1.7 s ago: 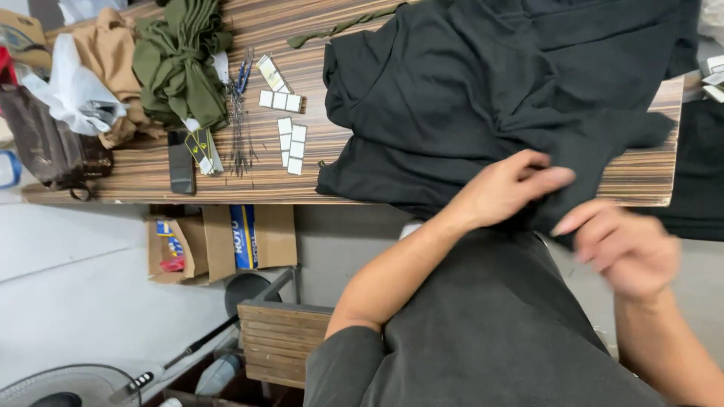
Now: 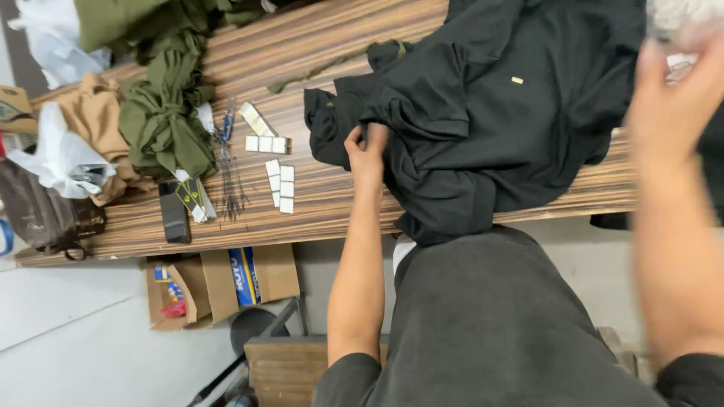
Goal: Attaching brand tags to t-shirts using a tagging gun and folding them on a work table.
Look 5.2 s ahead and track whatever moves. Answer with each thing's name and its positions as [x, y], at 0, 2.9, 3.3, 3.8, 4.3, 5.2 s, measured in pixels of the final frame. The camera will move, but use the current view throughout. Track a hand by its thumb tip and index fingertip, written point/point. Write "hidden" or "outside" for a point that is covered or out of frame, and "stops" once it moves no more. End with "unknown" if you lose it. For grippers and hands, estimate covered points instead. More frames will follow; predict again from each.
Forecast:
black t-shirt: [498, 107] [492, 130] [484, 141] [481, 138] [470, 134] [481, 135]
left hand: [378, 125]/[360, 124] [315, 223]/[306, 217] [332, 229]/[334, 230] [331, 153]/[311, 144] [300, 142]/[298, 140] [403, 67]/[397, 69]

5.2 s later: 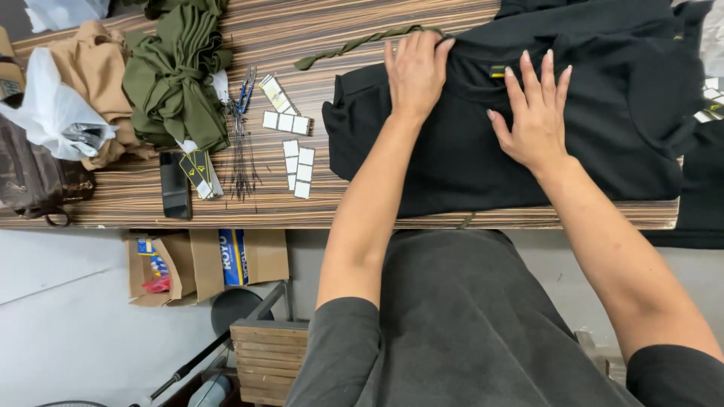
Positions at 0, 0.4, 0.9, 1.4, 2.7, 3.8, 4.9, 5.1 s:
white three-panel tag: [304, 173] [304, 173] [304, 173] [304, 173] [351, 163] [329, 174] hidden hidden
black and yellow brand tag: hidden hidden hidden hidden [188, 170] [255, 173] [344, 190] [347, 190]
left hand: [450, 44]/[440, 46] [471, 93]/[459, 54] [471, 97]/[451, 56] [466, 105]/[460, 68] [301, 171]/[313, 177] [261, 180]/[261, 179] [222, 153]/[223, 152] [241, 146]/[241, 154]
right hand: [490, 105]/[506, 67] [523, 76]/[535, 44] [544, 27]/[560, 20] [487, 94]/[481, 81] [352, 156]/[350, 153] [328, 161]/[326, 161] [347, 193]/[348, 182] [349, 192]/[349, 181]

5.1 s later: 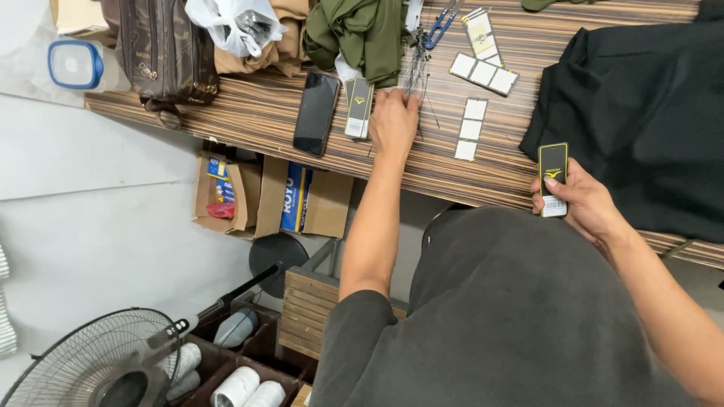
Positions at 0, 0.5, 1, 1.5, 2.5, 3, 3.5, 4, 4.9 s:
black and yellow brand tag: [553, 180] [556, 181] [577, 175] [590, 182] outside outside outside outside outside
thin black tag string: hidden hidden hidden [554, 168] [690, 205] outside outside outside outside
left hand: [414, 94]/[404, 103] [394, 93]/[391, 101] [386, 93]/[389, 97] [531, 146]/[529, 150] outside outside outside outside outside
right hand: [546, 182]/[547, 169] [548, 182]/[551, 169] [567, 168]/[572, 160] [564, 180]/[571, 172] [711, 203]/[702, 199] outside outside outside outside

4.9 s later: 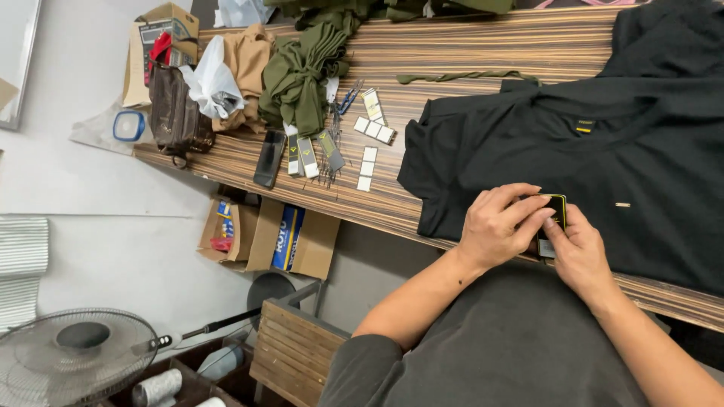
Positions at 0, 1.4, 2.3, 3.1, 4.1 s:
black and yellow brand tag: [552, 223] [555, 232] [568, 195] stops
thin black tag string: [498, 249] [549, 199] [555, 152] [565, 151] [568, 144]
left hand: [546, 206]/[546, 200] [548, 208]/[551, 196] [543, 145]/[539, 140] [555, 144]/[548, 140] [551, 146]/[540, 140]
right hand: [545, 219]/[544, 205] [565, 197]/[557, 191] [573, 159]/[571, 151] [582, 158]/[577, 152] [604, 135]/[593, 133]

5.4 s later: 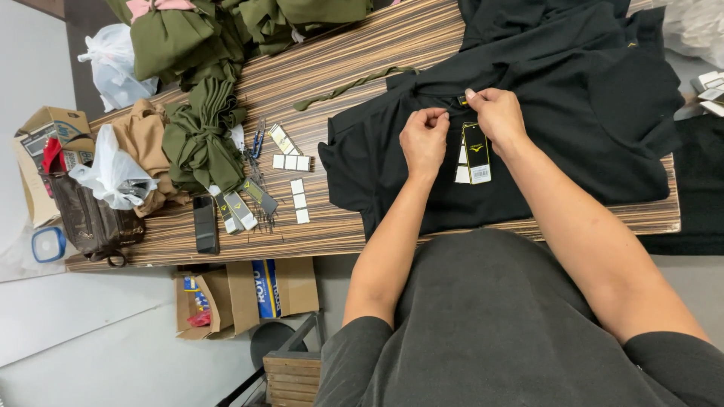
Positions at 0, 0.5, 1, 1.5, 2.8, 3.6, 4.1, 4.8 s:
thin black tag string: [459, 115] [459, 118] [464, 116] [470, 116] [480, 122] [479, 122] stops
left hand: [444, 116]/[442, 113] [446, 118]/[446, 115] [459, 114]/[456, 105] [462, 111]/[457, 98] [481, 106]/[477, 99] [479, 113]/[477, 109] stops
right hand: [467, 94]/[470, 102] [467, 95]/[468, 108] [462, 101]/[467, 106] [464, 104]/[469, 106] [482, 111]/[475, 103] [480, 114]/[479, 109] [483, 117]/[488, 102] [484, 118]/[490, 108]

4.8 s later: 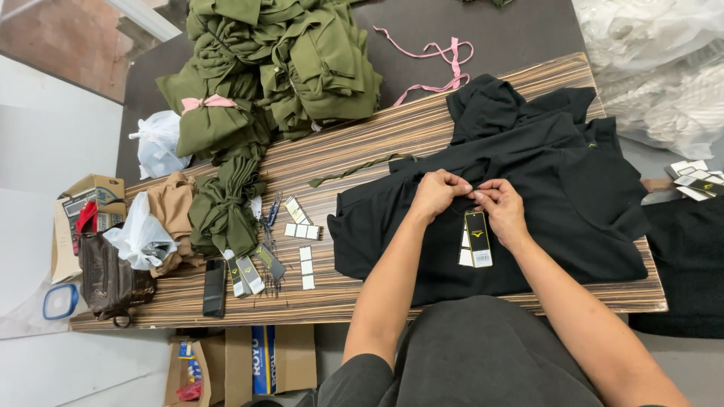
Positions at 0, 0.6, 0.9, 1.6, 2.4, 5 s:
black t-shirt: [481, 224] [481, 224] [481, 224] [481, 224] [479, 219] outside
left hand: [471, 189]/[470, 186] [471, 191]/[469, 187] [470, 195]/[467, 189] [470, 199]/[467, 190] [370, 279]/[359, 276] outside/[698, 310]
right hand: [476, 192]/[481, 184] [476, 191]/[476, 187] [472, 193]/[470, 191] [470, 195]/[469, 192] [613, 256]/[625, 253] unknown

